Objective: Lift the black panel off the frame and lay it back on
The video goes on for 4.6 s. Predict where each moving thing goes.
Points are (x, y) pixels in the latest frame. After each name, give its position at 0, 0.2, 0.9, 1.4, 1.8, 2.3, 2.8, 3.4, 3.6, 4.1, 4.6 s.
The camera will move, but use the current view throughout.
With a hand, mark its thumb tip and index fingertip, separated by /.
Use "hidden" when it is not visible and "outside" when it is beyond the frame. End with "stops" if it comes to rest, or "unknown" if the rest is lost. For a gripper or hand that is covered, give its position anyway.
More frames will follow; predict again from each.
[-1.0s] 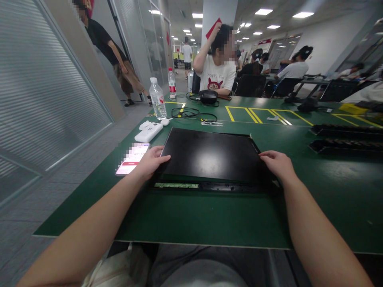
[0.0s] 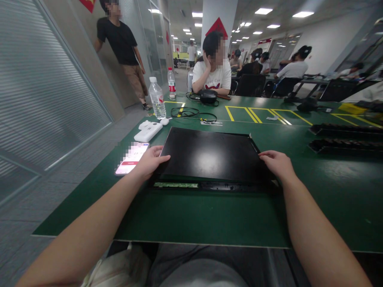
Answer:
left hand: (173, 158)/(168, 148) (173, 158)/(168, 149) (170, 152)/(166, 146) (168, 158)/(168, 156) (168, 160)/(167, 158) (168, 160)/(167, 157) (168, 160)/(166, 156) (170, 160)/(167, 151) (175, 171)/(173, 159) (170, 181)/(176, 166) (171, 180)/(177, 165)
right hand: (262, 157)/(258, 157) (262, 157)/(258, 157) (262, 157)/(259, 157) (261, 157)/(259, 157) (261, 157)/(259, 157) (261, 157)/(260, 158) (261, 157)/(260, 159) (261, 157)/(260, 159) (261, 157)/(260, 158) (252, 160)/(247, 154) (250, 163)/(244, 158)

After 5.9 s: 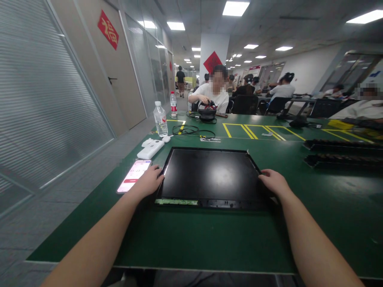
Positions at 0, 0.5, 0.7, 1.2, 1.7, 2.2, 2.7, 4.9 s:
left hand: (165, 175)/(164, 176) (162, 166)/(165, 164) (165, 164)/(164, 160) (165, 163)/(163, 158) (173, 170)/(167, 161) (173, 171)/(172, 162) (160, 178)/(173, 160) (176, 183)/(175, 172)

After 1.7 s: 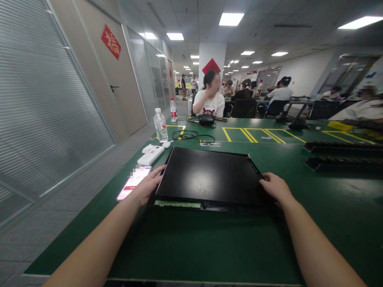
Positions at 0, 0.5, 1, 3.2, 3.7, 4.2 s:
left hand: (172, 176)/(167, 167) (173, 177)/(171, 168) (160, 185)/(173, 166) (176, 190)/(175, 178) stops

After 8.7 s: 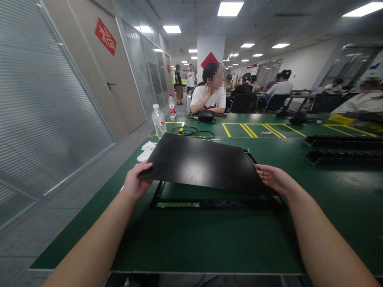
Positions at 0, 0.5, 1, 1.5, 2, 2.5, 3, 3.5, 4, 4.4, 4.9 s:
thin black panel: (203, 161) (202, 162) (208, 164) (210, 166) (211, 167) stops
left hand: (154, 164)/(153, 159) (153, 163)/(155, 153) (164, 169)/(167, 161) (168, 171)/(168, 167) (170, 172)/(169, 168) (170, 173)/(170, 169) (171, 174)/(174, 165) (171, 172)/(174, 161) stops
right hand: (258, 169)/(255, 166) (261, 168)/(256, 164) (265, 167)/(262, 165) (267, 168)/(263, 165) (267, 168)/(264, 167) (265, 169)/(262, 170) stops

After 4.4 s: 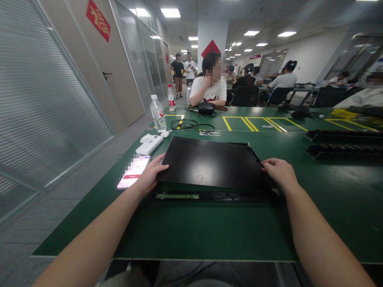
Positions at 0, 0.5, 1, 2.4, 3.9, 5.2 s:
left hand: (171, 166)/(172, 153) (171, 167)/(171, 153) (171, 167)/(170, 153) (170, 164)/(170, 154) (171, 169)/(169, 162) (171, 172)/(169, 165)

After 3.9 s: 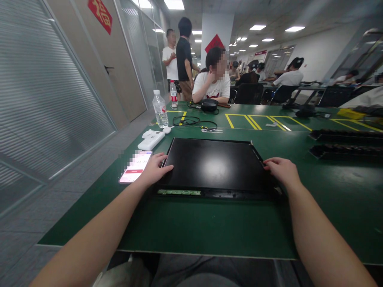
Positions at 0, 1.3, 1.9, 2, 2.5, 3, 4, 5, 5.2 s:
left hand: (173, 165)/(171, 158) (173, 168)/(170, 161) (173, 168)/(170, 161) (173, 168)/(170, 161) (175, 172)/(172, 156) (169, 186)/(175, 169) (168, 186)/(176, 172) (169, 184)/(175, 171) (172, 173)/(173, 165)

